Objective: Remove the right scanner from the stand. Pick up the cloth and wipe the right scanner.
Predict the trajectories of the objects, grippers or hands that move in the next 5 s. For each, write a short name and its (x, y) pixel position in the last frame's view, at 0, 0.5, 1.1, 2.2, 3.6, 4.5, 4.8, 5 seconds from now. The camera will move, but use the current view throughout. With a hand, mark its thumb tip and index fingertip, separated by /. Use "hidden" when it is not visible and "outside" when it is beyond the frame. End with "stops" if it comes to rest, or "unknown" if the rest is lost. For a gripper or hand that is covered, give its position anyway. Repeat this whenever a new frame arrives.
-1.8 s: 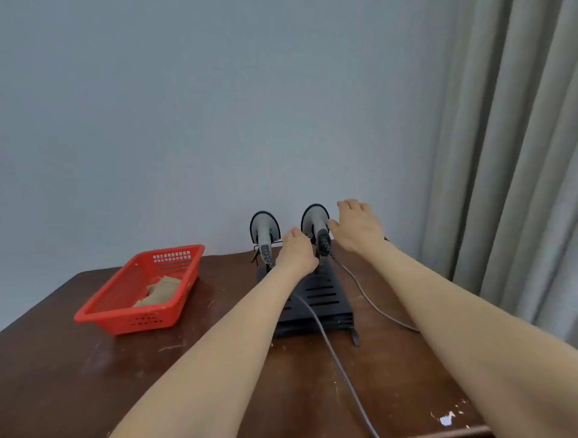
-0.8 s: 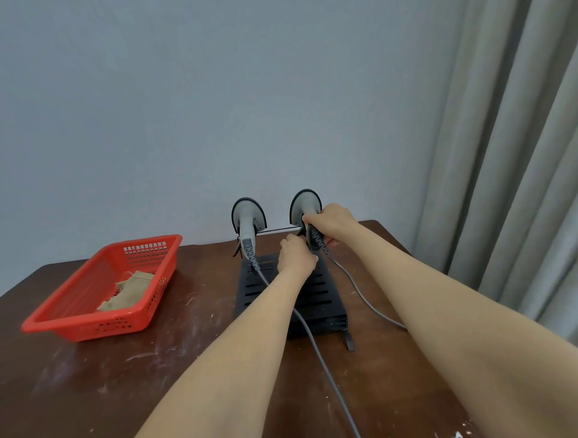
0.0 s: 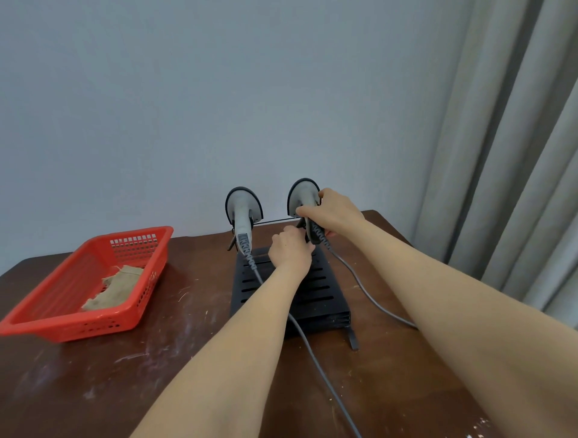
gray corded barcode scanner: (307, 202) (305, 201) (308, 192) (324, 184) (290, 226) (283, 243) stops
left hand: (310, 240)/(292, 237) (310, 241)/(291, 238) (308, 242)/(294, 239) (286, 222)/(289, 235) (262, 246)/(284, 240) (204, 239)/(214, 229) (197, 241)/(207, 231) (161, 216)/(203, 224)
right hand: (298, 211)/(314, 205) (302, 209)/(312, 197) (305, 200)/(316, 187) (330, 191)/(329, 183) (281, 243)/(279, 251) (268, 255)/(266, 266) (269, 254)/(265, 268) (269, 246)/(257, 269)

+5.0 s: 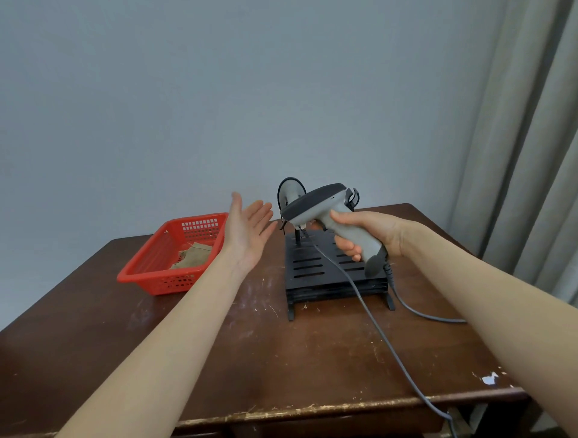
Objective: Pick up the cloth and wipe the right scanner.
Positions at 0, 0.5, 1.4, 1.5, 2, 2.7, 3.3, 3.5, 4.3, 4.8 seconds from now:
gray corded barcode scanner: (334, 211) (331, 209) (328, 213) (328, 213) (328, 211) (298, 191) (264, 194) (265, 195) (294, 192) (351, 210)
beige cloth: (195, 256) (195, 256) (195, 256) (195, 256) (195, 256) (195, 256) hidden hidden (211, 171) (329, 175)
left hand: (241, 193)/(267, 203) (226, 195)/(265, 208) (231, 192)/(268, 204) (231, 193)/(267, 205) (227, 192)/(265, 204) (195, 200)/(230, 203) (205, 252)/(195, 251) (206, 254)/(195, 255) (202, 180)/(202, 177) (322, 191)/(312, 164)
right hand: (326, 212)/(315, 232) (322, 220)/(318, 236) (317, 221)/(310, 238) (316, 222)/(314, 239) (316, 221)/(316, 237) (283, 203)/(293, 211) (256, 211)/(260, 211) (257, 212)/(261, 212) (283, 206)/(284, 210) (355, 162)/(326, 200)

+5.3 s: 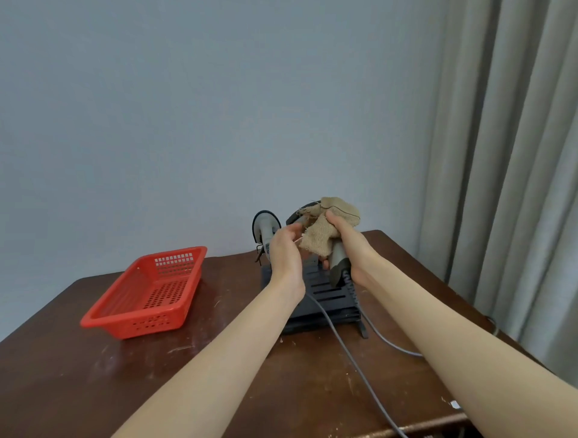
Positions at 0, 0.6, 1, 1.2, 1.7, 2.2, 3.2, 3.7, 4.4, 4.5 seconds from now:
gray corded barcode scanner: (338, 253) (336, 265) (309, 236) (316, 234) (312, 236) (313, 236) (313, 241) stops
beige cloth: (328, 223) (322, 232) (365, 220) (343, 234) (338, 244) (335, 241) (332, 247) (332, 248) (338, 246) (338, 250)
left hand: (299, 233)/(314, 225) (315, 249)/(323, 243) (308, 232)/(315, 237) (316, 230)/(326, 235) (312, 229)/(324, 237) (319, 237)/(323, 235) (295, 223)/(331, 240) (300, 222)/(333, 242) (308, 231)/(327, 242) (308, 229)/(333, 241)
right hand: (323, 213)/(312, 230) (328, 222)/(315, 238) (366, 206)/(362, 212) (342, 217)/(336, 230) (332, 231)/(323, 235) (330, 227)/(324, 222) (323, 231)/(322, 226) (320, 230)/(317, 227) (332, 233)/(325, 223) (329, 236)/(320, 226)

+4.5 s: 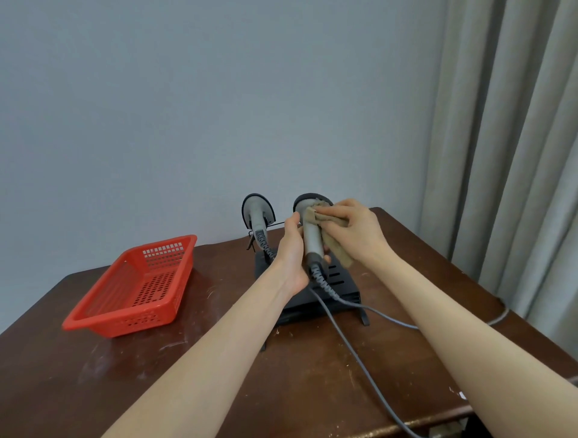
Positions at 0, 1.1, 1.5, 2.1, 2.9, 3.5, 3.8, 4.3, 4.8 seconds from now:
gray corded barcode scanner: (311, 225) (301, 216) (309, 223) (302, 217) (309, 221) (315, 212) (313, 221) (311, 213) (310, 216)
beige cloth: (332, 235) (332, 254) (329, 235) (330, 264) (331, 253) (341, 233) (348, 219) (346, 245) (342, 248)
left hand: (300, 213)/(328, 224) (284, 199)/(321, 221) (292, 200)/(332, 219) (285, 196)/(325, 222) (292, 200)/(328, 225) (313, 218)/(321, 211) (318, 219)/(327, 231) (299, 215)/(320, 222) (296, 217)/(313, 225)
right hand: (323, 219)/(313, 208) (320, 239)/(311, 235) (321, 216)/(311, 208) (308, 244)/(295, 236) (317, 230)/(301, 222) (333, 225)/(325, 206) (353, 209)/(336, 197) (337, 231)/(319, 226) (331, 234)/(313, 227)

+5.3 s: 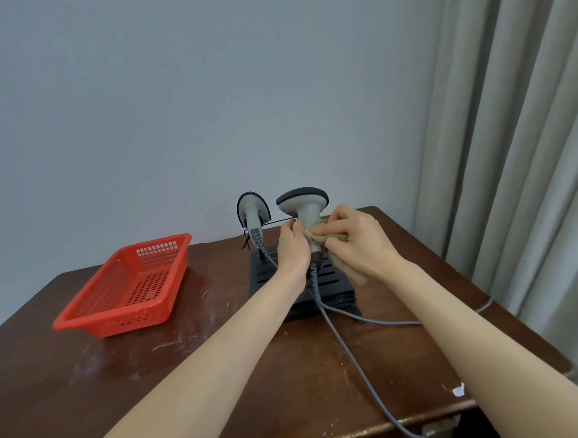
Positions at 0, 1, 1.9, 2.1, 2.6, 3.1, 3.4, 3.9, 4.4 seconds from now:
gray corded barcode scanner: (309, 217) (307, 217) (312, 217) (314, 216) (321, 216) (330, 210) (328, 214) stops
beige cloth: (336, 253) (337, 255) (339, 253) (347, 254) (349, 222) (348, 221) (349, 244) (342, 251) (345, 244)
left hand: (297, 222)/(305, 222) (294, 223)/(307, 229) (300, 221)/(318, 233) (300, 216)/(319, 232) (348, 238)/(320, 224) (354, 246)/(319, 215) (346, 254)/(312, 217) (312, 206)/(329, 220) (309, 211)/(336, 223)
right hand: (327, 234)/(307, 230) (327, 237)/(308, 230) (330, 233)/(312, 223) (340, 229)/(325, 226) (347, 209)/(329, 200) (352, 214)/(333, 204) (346, 231)/(324, 229) (341, 244)/(319, 239) (347, 231)/(327, 222)

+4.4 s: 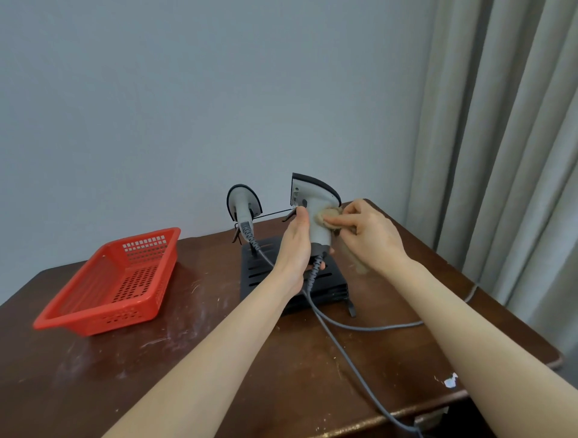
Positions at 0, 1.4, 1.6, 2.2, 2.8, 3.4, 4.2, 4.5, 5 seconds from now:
gray corded barcode scanner: (318, 209) (323, 204) (321, 205) (315, 207) (313, 208) (312, 204) (314, 206) (318, 204) (310, 200)
beige cloth: (338, 237) (343, 238) (341, 238) (341, 258) (334, 226) (329, 236) (325, 254) (334, 248) (338, 239)
left hand: (302, 203)/(328, 215) (321, 205)/(330, 219) (305, 202)/(332, 217) (332, 232)/(332, 230) (309, 223)/(319, 227) (300, 214)/(322, 217) (293, 220)/(315, 228) (304, 212)/(321, 224) (297, 217)/(320, 230)
right hand: (340, 223)/(320, 214) (340, 216)/(319, 211) (341, 218)/(318, 207) (331, 229)/(313, 220) (336, 206)/(318, 191) (324, 224)/(302, 210) (318, 241)/(296, 232) (325, 229)/(308, 213) (336, 210)/(318, 204)

